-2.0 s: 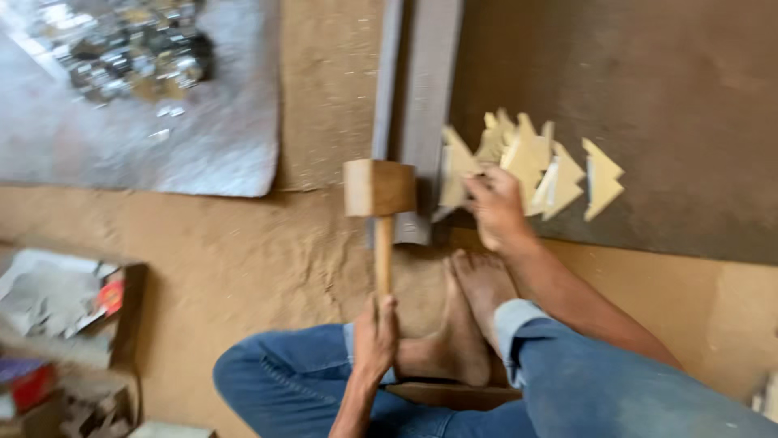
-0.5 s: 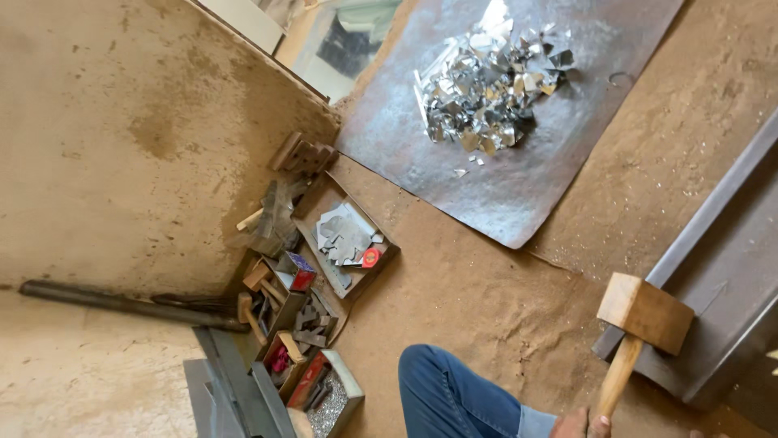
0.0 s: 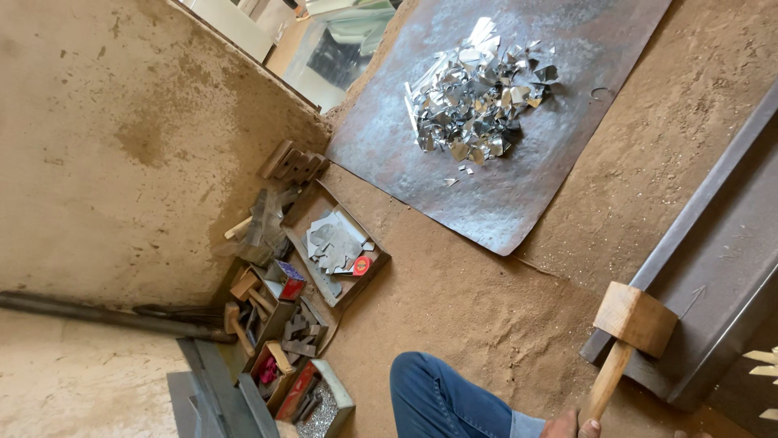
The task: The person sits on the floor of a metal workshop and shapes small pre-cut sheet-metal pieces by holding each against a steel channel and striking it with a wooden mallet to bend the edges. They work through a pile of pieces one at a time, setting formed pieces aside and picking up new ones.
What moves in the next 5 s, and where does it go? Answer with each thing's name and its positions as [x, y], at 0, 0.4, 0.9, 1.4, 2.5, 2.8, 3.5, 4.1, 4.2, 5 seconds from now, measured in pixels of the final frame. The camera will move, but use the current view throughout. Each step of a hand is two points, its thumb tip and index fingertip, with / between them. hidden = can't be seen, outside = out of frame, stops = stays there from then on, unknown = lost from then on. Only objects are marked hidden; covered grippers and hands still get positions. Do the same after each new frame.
wooden mallet: [630, 331] [626, 338] [475, 327] [460, 334] [641, 353] [641, 353] [593, 329] [413, 344] [425, 356] [615, 305]
triangular gold sheet-metal piece: hidden [776, 382] [733, 355] [731, 353] [723, 396] [743, 390] [731, 347] [730, 348] [729, 349] [747, 355]
left hand: [608, 406]/[586, 392] outside outside outside/[586, 430] outside/[651, 409] [703, 415]/[701, 405] [573, 433]/[570, 417] [530, 410]/[553, 410] [525, 418]/[552, 411] [584, 398]/[589, 417]

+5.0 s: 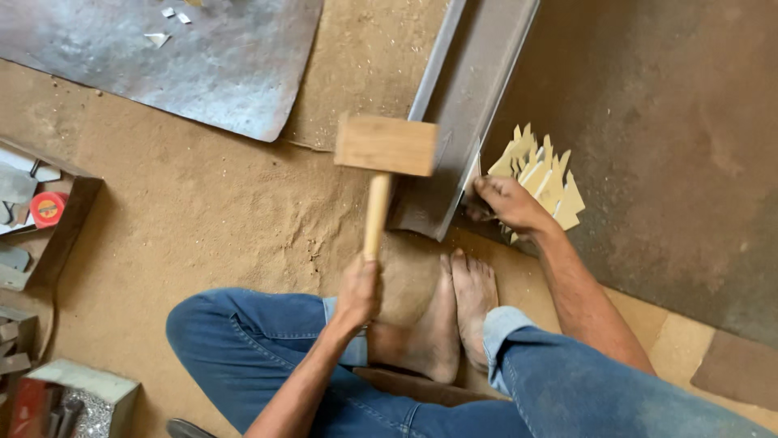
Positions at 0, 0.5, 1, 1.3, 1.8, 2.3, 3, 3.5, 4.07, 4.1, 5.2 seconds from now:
wooden mallet: [384, 161] [275, 154] [360, 147] [370, 150] [363, 197] [287, 369] [191, 187] [222, 155] [240, 164] [244, 163] [334, 187]
triangular gold sheet-metal piece: [473, 173] [409, 157] [406, 157] [404, 159] [462, 157] [474, 171] [472, 171] [464, 175] [408, 165] [407, 162] [312, 170]
left hand: [375, 258]/[381, 271] [318, 257]/[331, 252] [345, 248]/[345, 238] [350, 244]/[347, 248] [366, 285]/[375, 291] [355, 321]/[377, 299] [315, 299]/[346, 288] [308, 258]/[342, 264] [319, 280]/[329, 271] [323, 279]/[331, 266] [352, 282]/[354, 282]
right hand: [478, 181]/[475, 200] [415, 169]/[425, 143] [418, 169]/[426, 145] [417, 169]/[427, 149] [470, 154]/[468, 143] [495, 167]/[489, 160] [488, 163]/[499, 149] [467, 171]/[476, 172] [429, 178]/[430, 166] [427, 180]/[428, 167] [534, 196]/[549, 174]

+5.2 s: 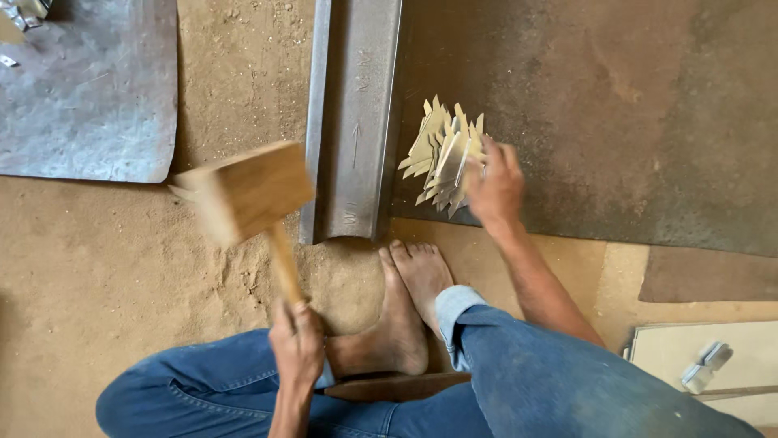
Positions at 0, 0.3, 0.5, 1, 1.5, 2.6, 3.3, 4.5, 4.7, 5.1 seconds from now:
wooden mallet: [252, 203] [308, 197] [318, 205] [322, 210] [117, 293] [311, 171] [276, 171] [268, 204] [61, 300] [305, 175]
triangular gold sheet-metal piece: hidden [472, 151] [472, 151] [456, 156] [389, 166] [391, 175] [336, 159] [393, 154] stops
left hand: [303, 300]/[306, 298] [327, 288]/[325, 295] [331, 295]/[327, 299] [334, 292]/[327, 298] [312, 317]/[309, 285] [312, 266]/[320, 277] [279, 279]/[281, 275] [308, 311]/[312, 311] [304, 348]/[315, 329] [325, 292]/[332, 287]
right hand: [470, 157]/[479, 131] [486, 173]/[468, 156] [488, 162]/[469, 153] [464, 154]/[461, 151] [401, 172]/[399, 157] [395, 174]/[401, 197] [342, 170]/[350, 152] [414, 147]/[414, 135] [413, 152]/[414, 141] [410, 151]/[411, 140]

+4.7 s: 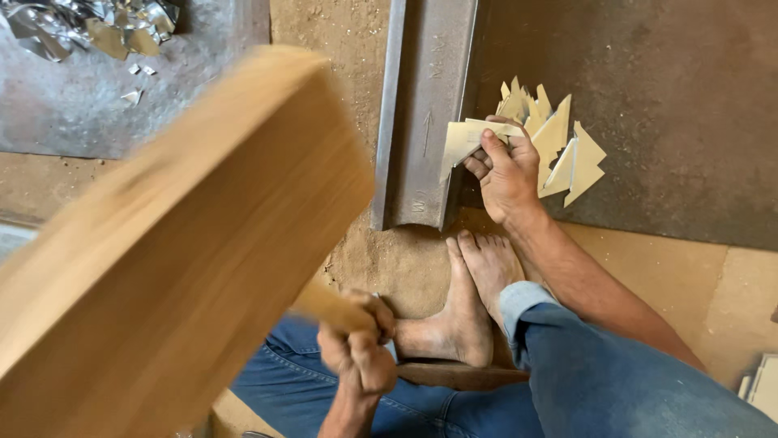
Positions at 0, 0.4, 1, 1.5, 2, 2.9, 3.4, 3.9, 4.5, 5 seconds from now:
wooden mallet: [176, 262] [375, 160] [186, 220] [228, 190] [249, 190] [269, 205] [378, 185] [382, 190] [382, 190] [195, 282]
triangular gold sheet-metal piece: [467, 141] [467, 142] [463, 144] [454, 150] [409, 116] [350, 149] [347, 138] stops
triangular gold sheet-metal piece: hidden hidden hidden hidden hidden hidden [549, 146] [548, 144] [510, 171] [459, 154]
left hand: [365, 325]/[378, 309] [390, 274]/[397, 269] [335, 323]/[352, 293] [327, 277]/[356, 268] [328, 285]/[344, 281] [335, 284]/[339, 287] [402, 269]/[384, 263] [407, 277]/[391, 271] [405, 274]/[394, 276] [373, 315]/[377, 277]
right hand: [488, 134]/[490, 122] [485, 134]/[486, 122] [484, 132]/[500, 110] [464, 143]/[484, 139] [437, 136]/[438, 124] [380, 182]/[380, 149] [558, 161]/[543, 128] [554, 157]/[546, 119] [519, 159]/[513, 156] [468, 162]/[470, 143]

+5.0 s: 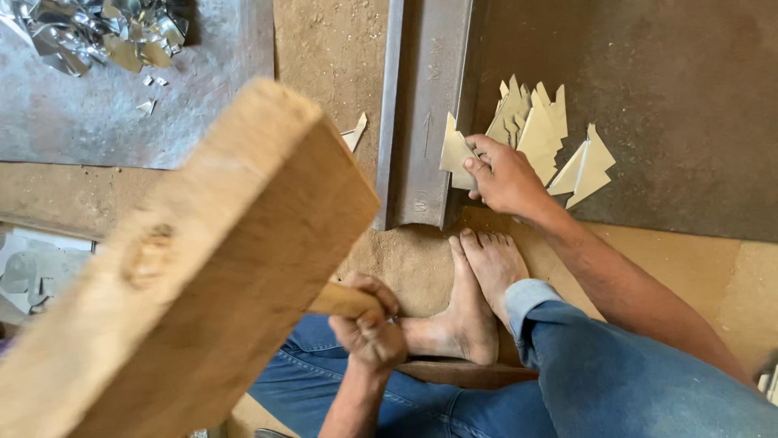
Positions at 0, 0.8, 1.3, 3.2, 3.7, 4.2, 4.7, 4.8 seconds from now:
wooden mallet: [201, 280] [174, 295] [372, 159] hidden hidden [405, 168] [363, 175] [244, 263]
triangular gold sheet-metal piece: [457, 153] [457, 156] [458, 161] hidden hidden [474, 125] [467, 143] [465, 143]
left hand: [369, 311]/[375, 275] [344, 311]/[360, 287] [370, 251]/[388, 266] unknown
right hand: [466, 161]/[468, 143] [463, 162]/[463, 151] [464, 165]/[473, 177] [433, 80]/[424, 43] unknown

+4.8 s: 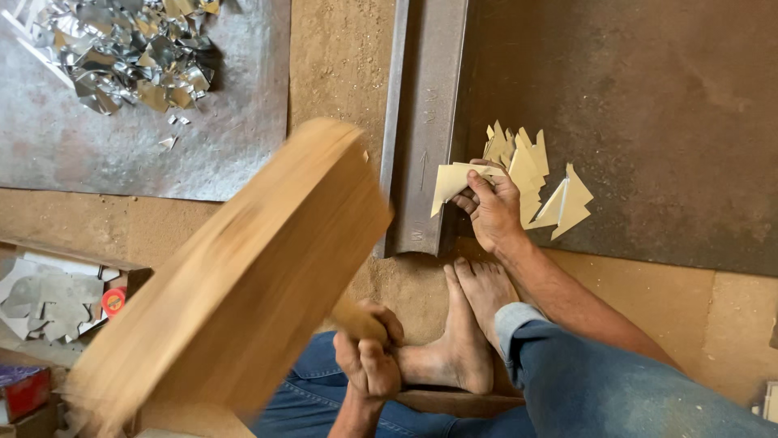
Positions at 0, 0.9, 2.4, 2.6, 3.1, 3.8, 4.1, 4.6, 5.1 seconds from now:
wooden mallet: [243, 286] [349, 222] [268, 217] [263, 220] [340, 195] [298, 209] [385, 226] [291, 221] [158, 273]
triangular gold sheet-metal piece: [456, 181] [453, 183] [396, 166] [395, 182] [394, 181] [338, 204] [315, 213] stops
triangular gold sheet-metal piece: hidden hidden hidden hidden hidden [515, 157] [517, 172] [453, 184] [449, 185]
left hand: [372, 339]/[391, 312] [377, 302]/[385, 309] [321, 309]/[334, 301] [344, 286]/[350, 278] [361, 289]/[365, 282] [408, 213]/[403, 224] [399, 307]/[399, 313] [374, 319]/[373, 313] [344, 330]/[356, 299]
right hand: [474, 176]/[474, 165] [462, 175]/[474, 160] [425, 187]/[421, 179] [422, 192]/[417, 185] [422, 196]/[411, 190] [531, 176]/[507, 171] [534, 175]/[524, 163] [464, 189]/[461, 180] [462, 191]/[458, 177]

